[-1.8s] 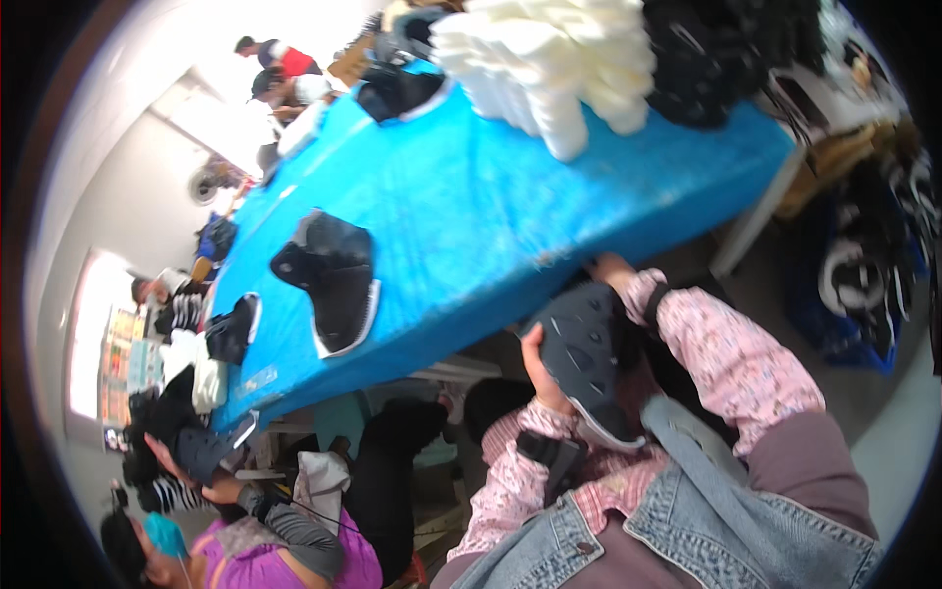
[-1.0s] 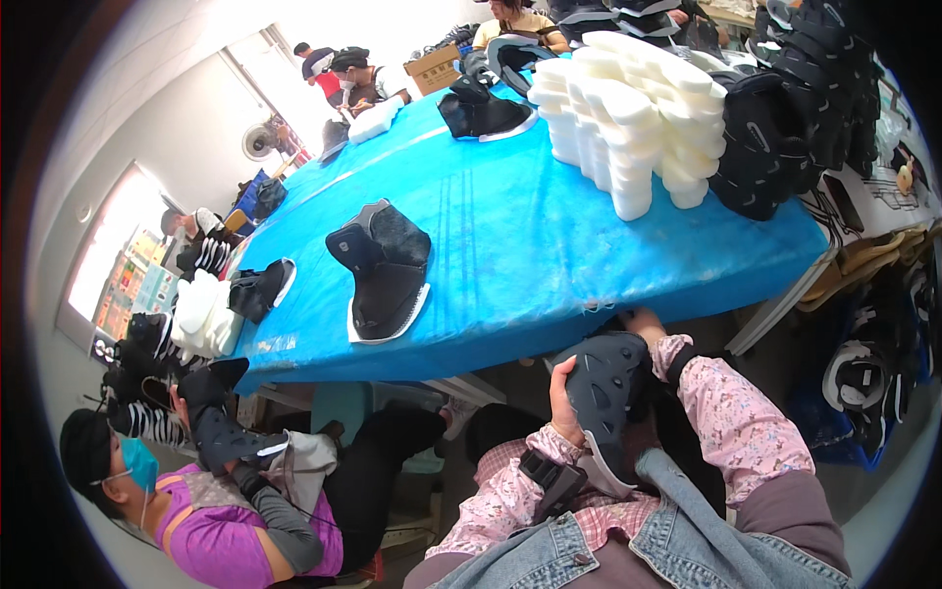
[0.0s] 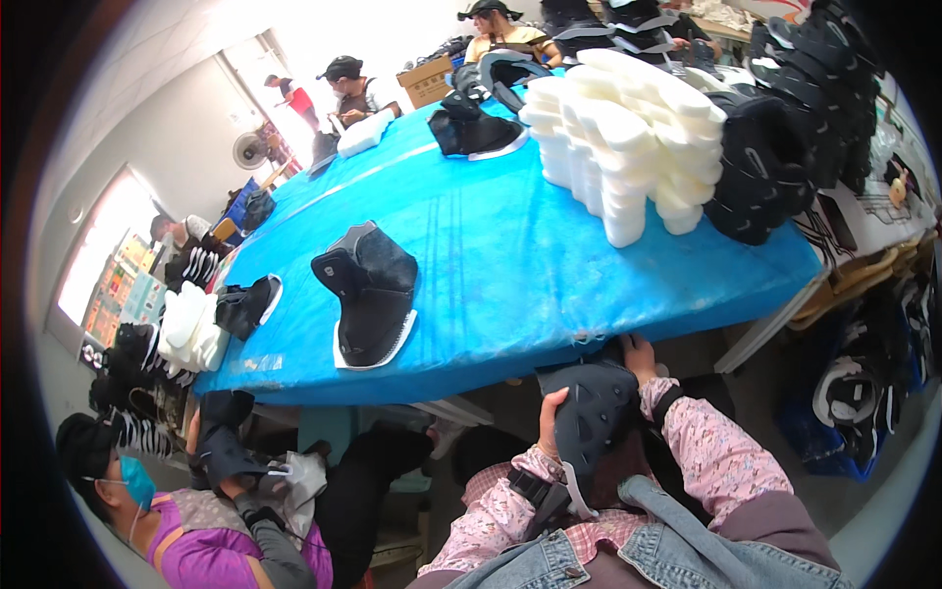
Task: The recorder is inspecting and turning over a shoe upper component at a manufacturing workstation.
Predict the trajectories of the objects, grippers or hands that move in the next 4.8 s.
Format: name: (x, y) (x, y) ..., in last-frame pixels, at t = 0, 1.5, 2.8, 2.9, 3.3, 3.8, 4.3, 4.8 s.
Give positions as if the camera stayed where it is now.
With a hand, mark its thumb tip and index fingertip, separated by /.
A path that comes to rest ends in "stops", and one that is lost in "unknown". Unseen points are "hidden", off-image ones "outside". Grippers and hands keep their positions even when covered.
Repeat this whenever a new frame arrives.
black shoe upper with white trim: (596, 417) (603, 412) (608, 402) stops
right hand: (622, 328)/(624, 330) (644, 322)/(631, 323) (654, 326)/(649, 318) (655, 328)/(650, 326) (637, 338)/(645, 339) (646, 336)/(642, 338) (641, 346)/(641, 339) (653, 335)/(647, 325)

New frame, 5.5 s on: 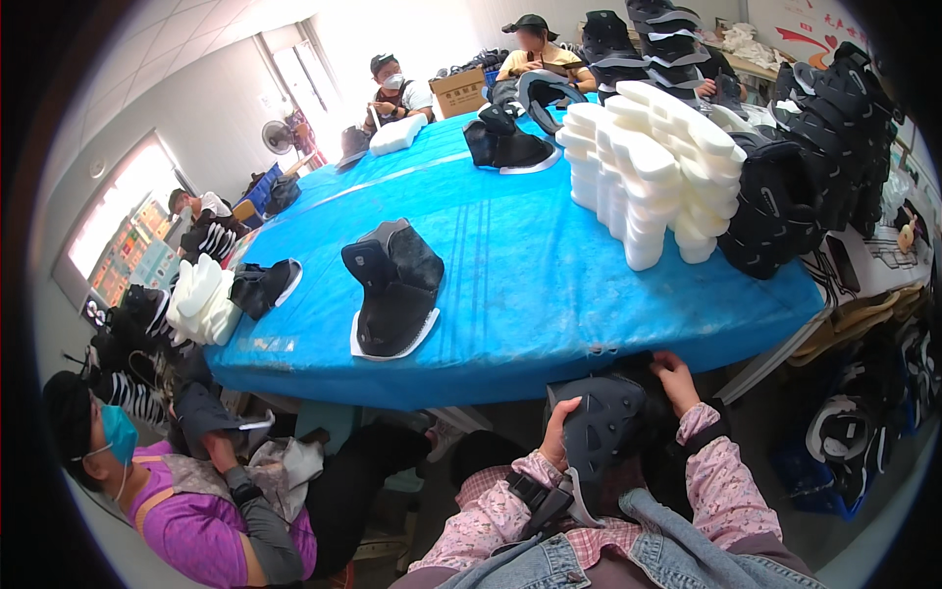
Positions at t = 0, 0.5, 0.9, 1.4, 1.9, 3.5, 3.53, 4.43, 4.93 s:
black shoe upper with white trim: (608, 421) (608, 421) (608, 420) (610, 419) (602, 433) (588, 428) (586, 428) (615, 414) (516, 315)
left hand: (576, 395)/(605, 397) (575, 395)/(605, 397) (574, 395)/(604, 397) (575, 393)/(605, 396) (568, 392)/(602, 391) (573, 391)/(601, 393) (573, 392)/(601, 393) (586, 398)/(605, 398) (534, 424)/(538, 387)
right hand: (652, 361)/(652, 353) (651, 359)/(650, 358) (655, 352)/(653, 354) (650, 350)/(652, 349) (604, 363)/(624, 343) (638, 342)/(636, 349) (637, 344)/(635, 351) (665, 352)/(676, 367) (667, 243)/(680, 234)

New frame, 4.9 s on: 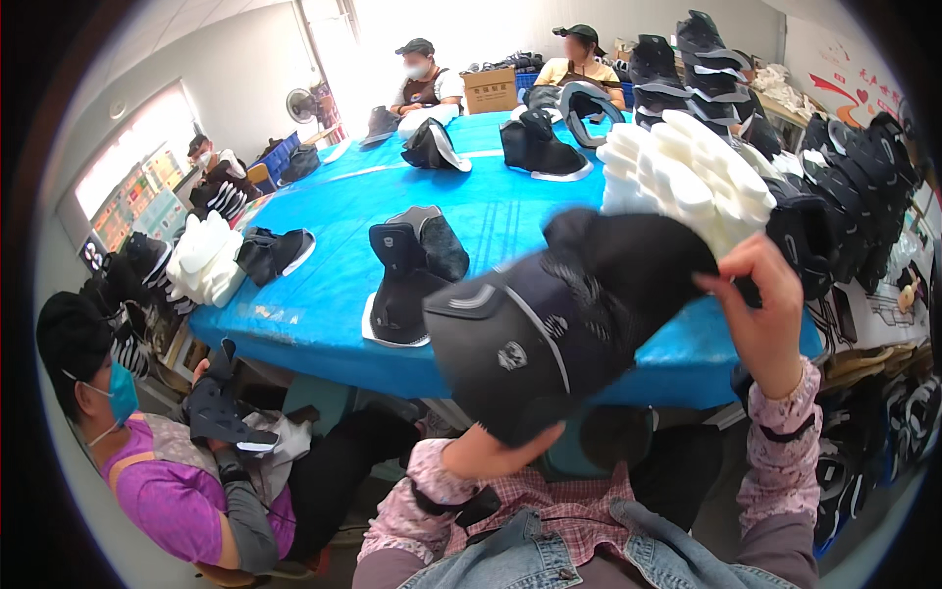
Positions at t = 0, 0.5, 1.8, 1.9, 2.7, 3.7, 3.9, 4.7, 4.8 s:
black shoe upper with white trim: (559, 321) (591, 283) (623, 306) (621, 306) (619, 300) (607, 301) (614, 298) (569, 330) (581, 339)
left hand: (556, 430)/(565, 394) (558, 419)/(568, 409) (631, 287)/(631, 258) (628, 286)/(626, 257) (578, 273)/(591, 250) (566, 278)/(576, 256) (590, 280)/(598, 267) (570, 276)/(571, 287) (582, 287)/(577, 295)
right hand: (711, 275)/(726, 269) (680, 267)/(677, 257) (700, 331)/(696, 335) (701, 331)/(697, 335) (704, 337)/(696, 336) (701, 338)/(691, 337) (705, 337)/(692, 331) (682, 388)/(659, 360) (705, 401)/(671, 367)

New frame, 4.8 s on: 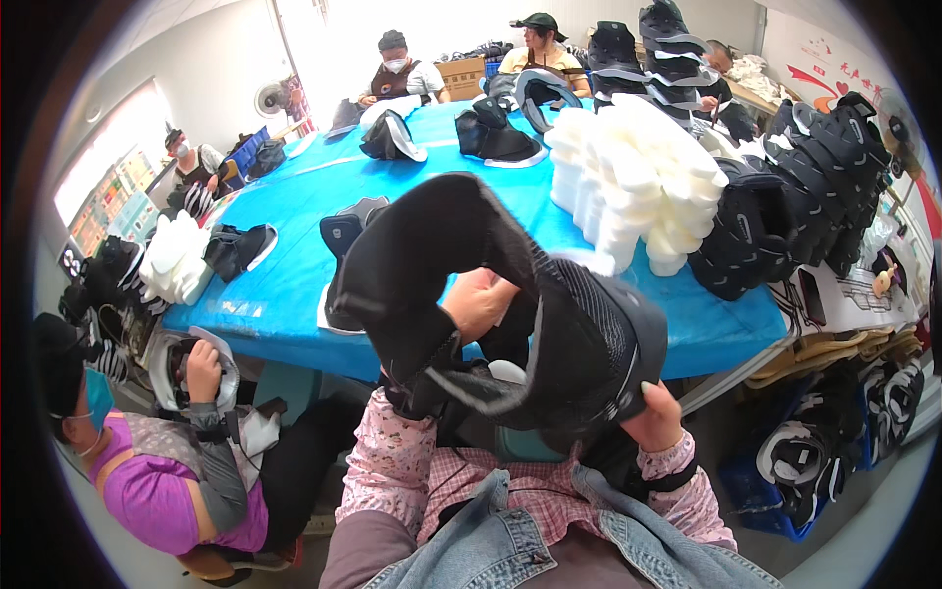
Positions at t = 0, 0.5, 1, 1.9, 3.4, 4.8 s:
black shoe upper with white trim: (518, 321) (524, 363) (587, 304) (577, 283) (573, 239) (586, 279)
left hand: (519, 270)/(515, 278) (506, 312)/(509, 304) (387, 299)/(393, 281) (524, 169)/(509, 179) (576, 294)/(553, 246) (595, 304)/(582, 305)
right hand: (647, 382)/(612, 348) (673, 404)/(613, 336) (713, 347)/(655, 306) (644, 354)/(631, 334) (662, 269)/(630, 244) (625, 247)/(614, 239)

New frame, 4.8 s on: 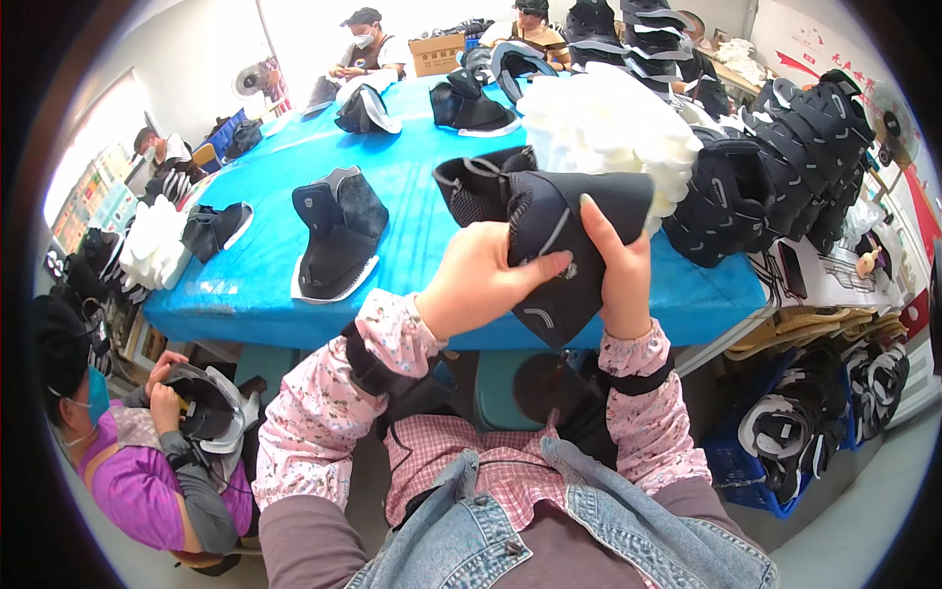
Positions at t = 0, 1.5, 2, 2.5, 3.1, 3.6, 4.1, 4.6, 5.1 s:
black shoe upper with white trim: (552, 236) (569, 272) (579, 270) (588, 278) (580, 271) (590, 217) (564, 222) (512, 222) (509, 227)
left hand: (561, 260)/(549, 263) (557, 216)/(539, 217) (556, 224)/(561, 217) (568, 247)/(524, 241) (570, 186)/(556, 166) (586, 268)/(561, 208) (570, 247)/(539, 226) (510, 285)/(508, 264) (495, 264)/(510, 237)
right hand: (592, 203)/(581, 197) (640, 278)/(603, 264) (633, 288)/(600, 283) (649, 324)/(610, 273) (625, 285)/(583, 268) (604, 268)/(600, 247) (601, 251)/(592, 234) (534, 290)/(541, 266) (526, 265)/(545, 255)

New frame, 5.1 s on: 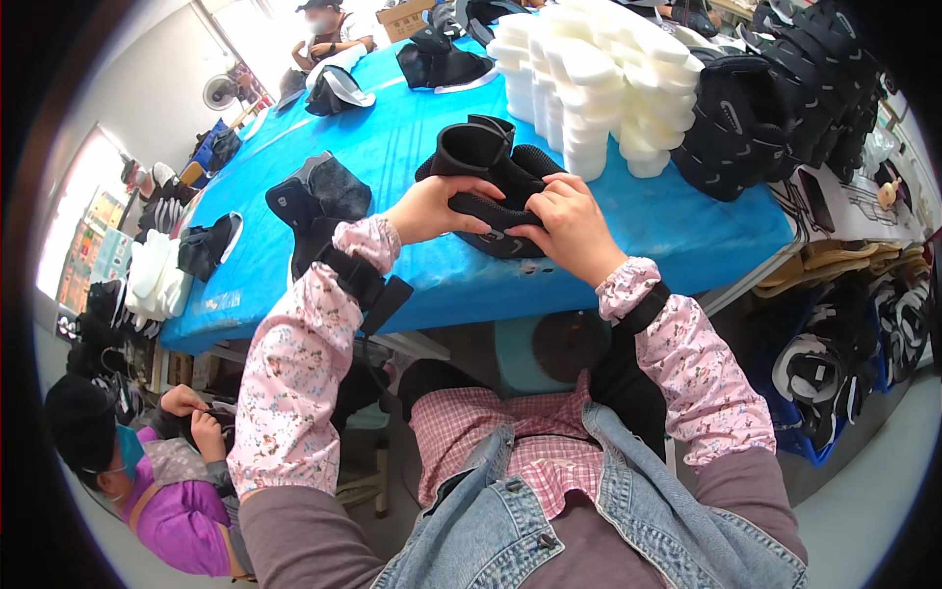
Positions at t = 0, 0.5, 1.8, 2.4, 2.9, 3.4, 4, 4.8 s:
black shoe upper with white trim: (493, 184) (491, 181) (489, 185) (535, 187) (576, 182) (585, 197) (613, 195) (623, 193)
left hand: (484, 228)/(497, 196) (487, 222)/(485, 202) (495, 246)/(488, 223) (468, 251)/(497, 201) (484, 218)/(510, 208) (509, 132)/(542, 129) (558, 168)/(557, 154) (516, 123)/(496, 99)
right hand: (519, 224)/(539, 209) (504, 242)/(508, 211) (517, 233)/(521, 220) (658, 189)/(604, 190) (646, 228)/(606, 210) (661, 259)/(613, 215) (731, 300)/(676, 208) (708, 262)/(673, 217)

